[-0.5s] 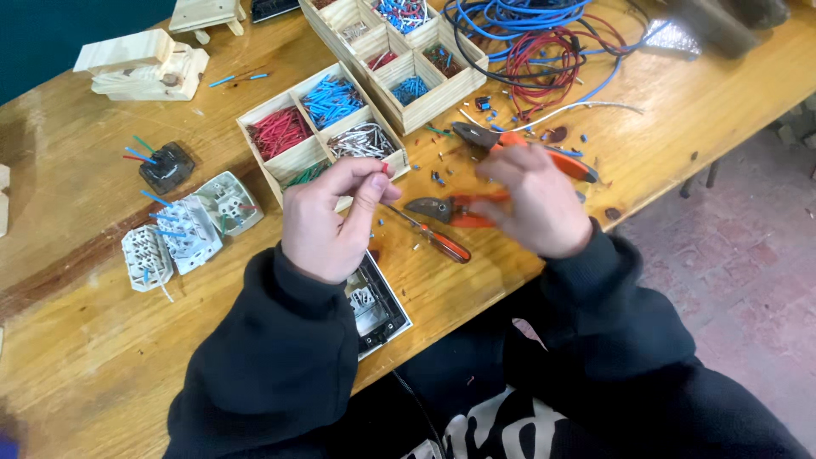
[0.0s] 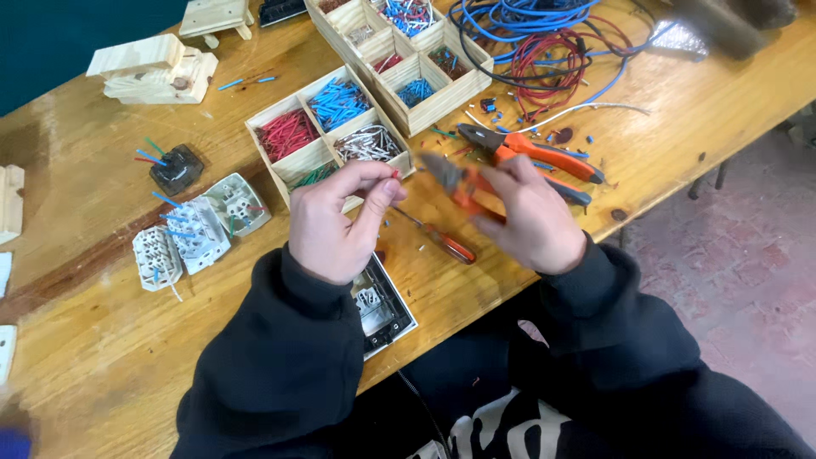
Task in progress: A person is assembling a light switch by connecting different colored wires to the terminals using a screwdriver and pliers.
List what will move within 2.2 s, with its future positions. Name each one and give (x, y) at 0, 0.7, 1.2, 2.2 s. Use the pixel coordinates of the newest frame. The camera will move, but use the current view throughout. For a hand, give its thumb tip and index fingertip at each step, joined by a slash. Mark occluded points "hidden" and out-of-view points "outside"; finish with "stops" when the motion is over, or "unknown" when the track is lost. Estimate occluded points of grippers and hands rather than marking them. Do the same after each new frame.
orange-handled pruning shears: (464, 187) (458, 188) (460, 222) (456, 225)
left hand: (393, 178)/(400, 184) (392, 180)/(402, 185) (406, 183)/(403, 180) (410, 193)/(414, 192)
right hand: (472, 221)/(478, 173) (483, 229)/(469, 143) (459, 249)/(444, 187) (458, 246)/(442, 203)

